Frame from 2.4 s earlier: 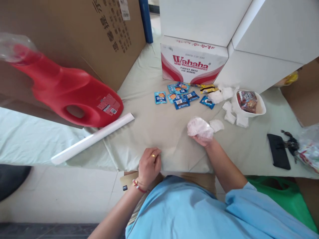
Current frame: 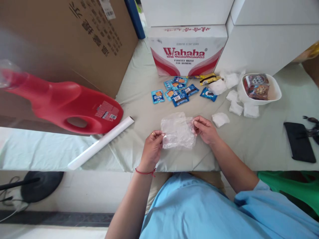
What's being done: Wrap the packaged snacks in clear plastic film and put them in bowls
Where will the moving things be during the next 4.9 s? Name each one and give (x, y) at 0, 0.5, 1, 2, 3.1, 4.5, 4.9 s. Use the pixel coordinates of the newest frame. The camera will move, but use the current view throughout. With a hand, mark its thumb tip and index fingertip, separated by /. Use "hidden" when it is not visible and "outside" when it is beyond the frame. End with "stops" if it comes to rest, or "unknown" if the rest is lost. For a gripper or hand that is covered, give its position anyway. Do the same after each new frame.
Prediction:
clear plastic film sheet: (178, 131) (179, 129) (172, 130) (171, 129) (161, 137) (175, 138) (175, 138)
dark blue snack packets: (184, 96) (184, 96) (184, 96) (184, 96) (184, 96) (179, 98) (190, 97)
left hand: (165, 133)/(161, 133) (192, 148)/(188, 139) (148, 134)/(145, 138) (145, 142)/(144, 145) (147, 143)/(152, 136) (164, 138)/(161, 126) (164, 138)/(161, 126)
right hand: (193, 122)/(193, 124) (193, 123)/(192, 124) (191, 125)/(189, 124) (163, 142)/(161, 143) (176, 134)/(167, 126) (186, 100)/(179, 91) (192, 104)/(192, 96)

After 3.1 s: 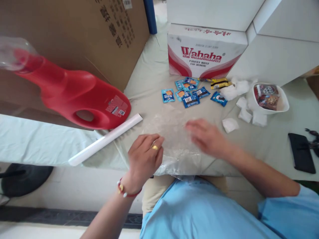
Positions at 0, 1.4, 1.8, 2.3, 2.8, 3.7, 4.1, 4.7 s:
clear plastic film sheet: (174, 138) (188, 141) (188, 141) (188, 141) (188, 141) (188, 141) (185, 142) (185, 138)
dark blue snack packets: (194, 98) (190, 100) (202, 101) (196, 133) (185, 133) stops
left hand: (161, 144)/(166, 137) (173, 140)/(171, 126) (174, 139)/(170, 127) (168, 141)/(165, 128) (168, 141)/(165, 128) unknown
right hand: (191, 137)/(183, 128) (197, 102)/(190, 93) (203, 107)/(203, 99) (200, 139)/(196, 127) (190, 140)/(185, 127) (188, 140)/(184, 128) (200, 160)/(197, 150) (207, 143)/(204, 144)

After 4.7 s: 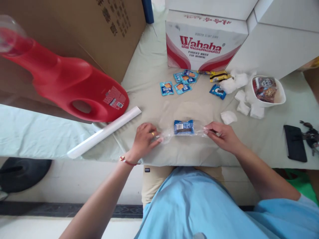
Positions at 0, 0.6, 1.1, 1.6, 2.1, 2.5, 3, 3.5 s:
clear plastic film sheet: (183, 129) (183, 122) (184, 119) (185, 123) (186, 123) (190, 121) (188, 123) (175, 119)
dark blue snack packets: (184, 127) (184, 127) (183, 125) (184, 123) (184, 123) (184, 120) (183, 121) (174, 119)
left hand: (160, 140)/(161, 135) (145, 123)/(145, 119) (180, 129)/(187, 124) (172, 129)/(179, 126) (173, 117)/(169, 115) (179, 126)/(182, 125) (183, 133)/(187, 121) (175, 140)/(181, 132)
right hand: (206, 133)/(203, 135) (200, 105)/(198, 105) (186, 106)/(186, 105) (185, 130)/(175, 125) (185, 133)/(179, 134) (183, 134)/(178, 135) (201, 127)/(202, 126) (174, 121)/(174, 118)

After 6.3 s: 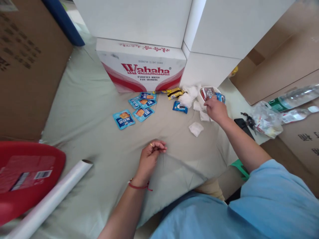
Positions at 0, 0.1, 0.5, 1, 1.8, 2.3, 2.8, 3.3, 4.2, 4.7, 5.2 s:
clear plastic film sheet: (186, 100) (186, 100) (186, 100) (181, 119) (171, 141) (159, 137) (164, 139) (167, 145) (173, 132) (169, 136) (155, 160)
folded plastic film piece: hidden hidden hidden (187, 117) (179, 137) (200, 122) (185, 114) stops
left hand: (161, 152)/(162, 149) (162, 151)/(162, 148) (165, 153)/(164, 148) (160, 143)/(161, 141) (166, 146)/(165, 144) (155, 140)/(155, 142) (161, 148)/(164, 149) (154, 141)/(155, 145) (149, 153)/(151, 156) (132, 150)/(135, 158) (154, 144)/(152, 145)
right hand: (207, 107)/(203, 106) (202, 110)/(197, 108) (193, 97)/(191, 96) (191, 120)/(191, 119) (188, 137)/(179, 142) (203, 126)/(202, 128) (167, 135)/(170, 139) (175, 140)/(178, 140) (191, 131)/(194, 133) (189, 137)/(191, 138) (157, 149)/(157, 150)

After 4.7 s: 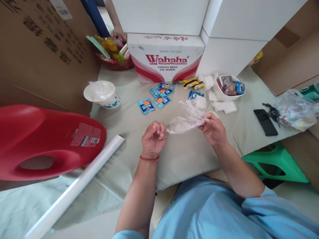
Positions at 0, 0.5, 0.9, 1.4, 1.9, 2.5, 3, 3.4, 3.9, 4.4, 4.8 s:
clear plastic film sheet: (186, 118) (171, 141) (170, 141) (168, 135) (169, 131) (168, 131) (169, 134) (177, 132) (177, 135) (175, 135) (173, 133)
left hand: (158, 124)/(158, 134) (173, 124)/(170, 126) (168, 128)/(168, 132) (143, 138)/(143, 144) (146, 133)/(145, 139) (150, 129)/(152, 134) (141, 137)/(141, 139) (159, 135)/(157, 126) (162, 138)/(154, 125) (158, 137)/(151, 125) (157, 137)/(150, 125)
right hand: (205, 119)/(207, 121) (176, 128)/(175, 130) (177, 130)/(177, 132) (189, 122)/(190, 123) (177, 122)/(177, 121) (179, 118)/(181, 121) (189, 120)/(190, 121) (193, 127)/(191, 122) (186, 111)/(190, 114) (191, 113)/(188, 111) (154, 106)/(151, 105)

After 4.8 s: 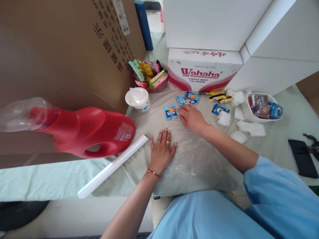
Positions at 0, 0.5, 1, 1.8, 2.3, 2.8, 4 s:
white paper bowl with teal pattern: (138, 100) (150, 101) (251, 90) (246, 95) (251, 90) (242, 101) (297, 131)
bunch of folded plastic films: (137, 96) (150, 96) hidden hidden (233, 102) hidden (241, 97)
right hand: (179, 115)/(176, 114) (158, 105)/(157, 106) (249, 98)/(254, 99) (257, 98)/(266, 98) (266, 94)/(278, 94) (253, 105)/(256, 104) (313, 140)/(315, 140)

